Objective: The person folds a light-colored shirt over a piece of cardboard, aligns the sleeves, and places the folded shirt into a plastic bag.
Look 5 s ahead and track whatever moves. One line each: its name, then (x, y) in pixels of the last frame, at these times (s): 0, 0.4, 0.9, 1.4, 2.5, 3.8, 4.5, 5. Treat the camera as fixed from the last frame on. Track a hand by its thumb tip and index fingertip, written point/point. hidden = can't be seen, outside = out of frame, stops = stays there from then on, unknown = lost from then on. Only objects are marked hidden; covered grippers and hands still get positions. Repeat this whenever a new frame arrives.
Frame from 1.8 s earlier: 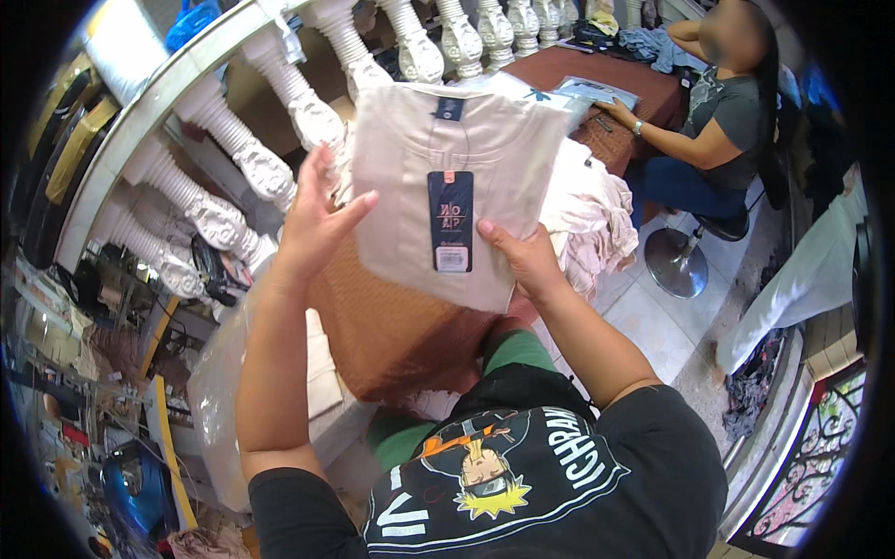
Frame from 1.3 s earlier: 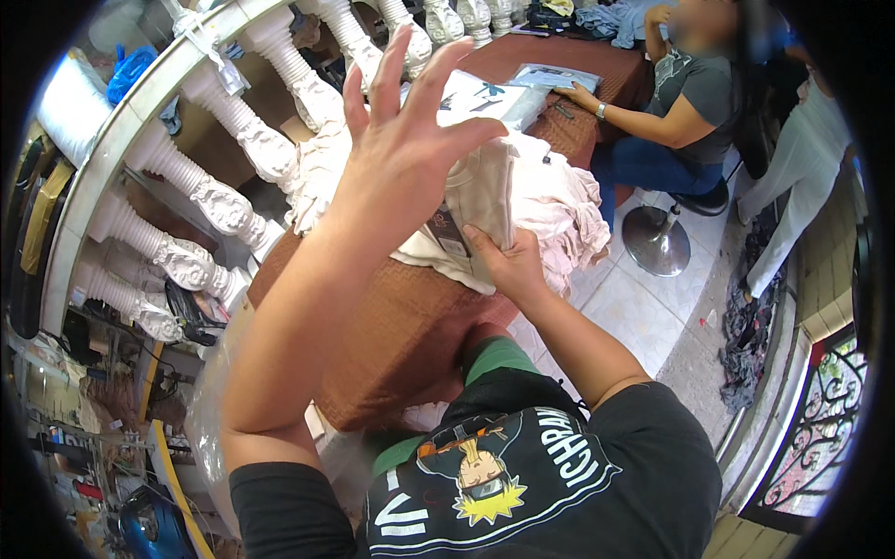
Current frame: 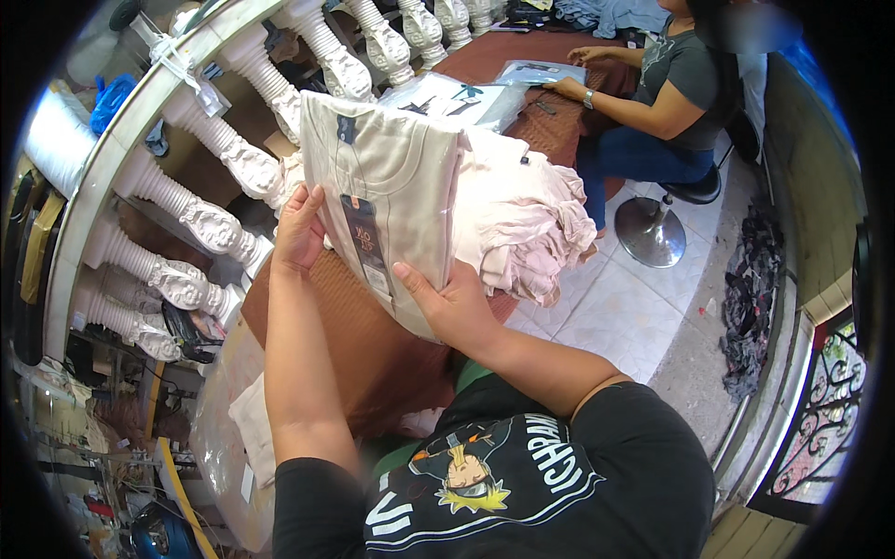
folded cream shirt in clear plastic bag: (380, 212) (378, 209) (370, 212) (370, 222) (343, 248) (341, 318) (350, 338) (350, 338)
left hand: (316, 189)/(325, 178) (306, 193)/(315, 178) (300, 199)/(308, 184) (302, 213)/(308, 198) (268, 267)/(270, 247) (290, 332)/(286, 327) (290, 370)/(281, 351) (324, 317)/(304, 309)
right hand: (397, 268)/(390, 257) (400, 270)/(394, 257) (392, 275)/(387, 261) (397, 283)/(391, 274) (376, 288)/(371, 278) (348, 280)/(349, 272) (359, 270)/(347, 262) (328, 318)/(319, 293)

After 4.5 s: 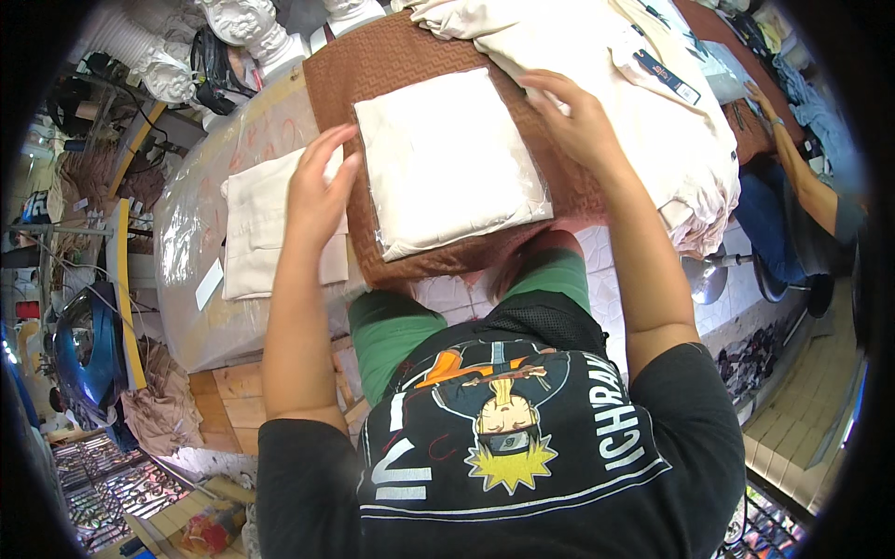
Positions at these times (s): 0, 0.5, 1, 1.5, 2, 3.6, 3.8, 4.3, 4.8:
left hand: (356, 163)/(355, 132) (428, 118)/(402, 95) (420, 119)/(397, 97) (418, 124)/(395, 97) (442, 205)/(434, 158) (427, 253)/(465, 218) (426, 254)/(464, 218) (429, 255)/(465, 220) (434, 252)/(461, 221)
right hand: (532, 100)/(520, 81) (434, 122)/(436, 88) (429, 124)/(431, 91) (436, 122)/(442, 89) (476, 182)/(479, 136) (541, 214)/(534, 191) stops

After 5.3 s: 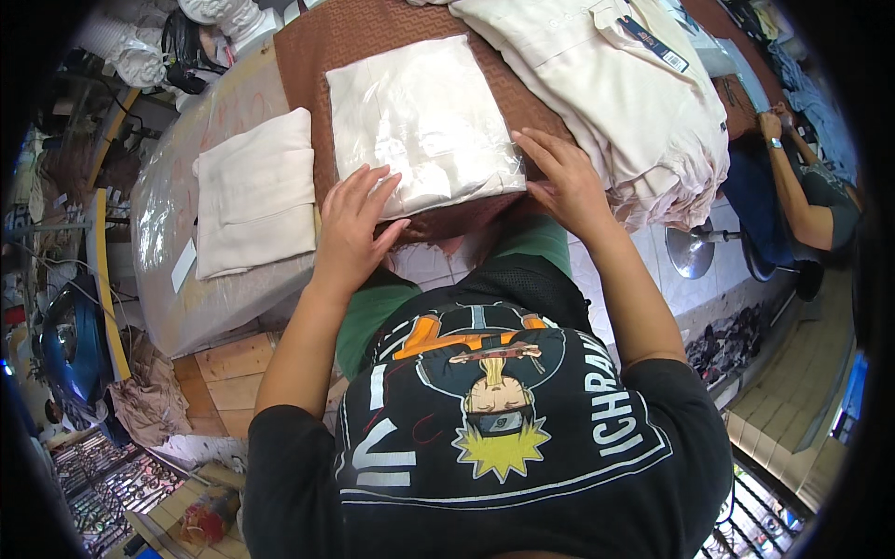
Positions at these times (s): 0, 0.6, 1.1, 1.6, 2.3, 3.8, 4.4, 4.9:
folded cream shirt in clear plastic bag: (424, 126) (390, 60) (435, 121) (433, 133) (433, 133) (433, 137) (431, 127) (400, 121)
left hand: (399, 223)/(397, 175) (291, 134)/(273, 102) (320, 76)/(300, 55) outside/(692, 555) outside (356, 211)/(339, 233) (381, 130)/(377, 123) (350, 190)/(358, 149)
right hand: (530, 181)/(519, 145) (515, 12)/(509, 7) (510, 8)/outside (503, 102)/(494, 79) (533, 78)/(521, 55) (524, 182)/(521, 200) (496, 176)/(496, 149) (516, 186)/(507, 143)

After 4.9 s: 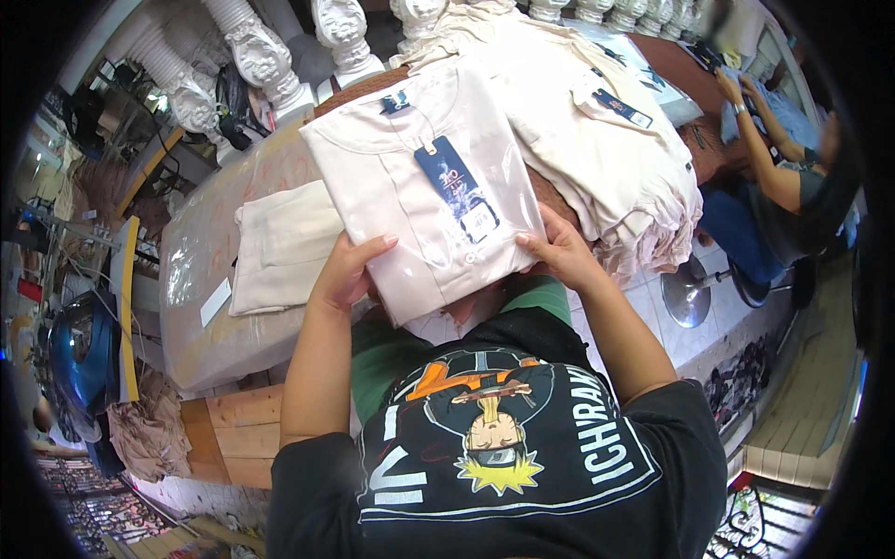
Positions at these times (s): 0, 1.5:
folded cream shirt in clear plastic bag: (427, 189) (274, 446)
left hand: (391, 237)/(394, 209) (283, 469)/(283, 465)
right hand: (519, 238)/(510, 206) (381, 224)/(370, 195)

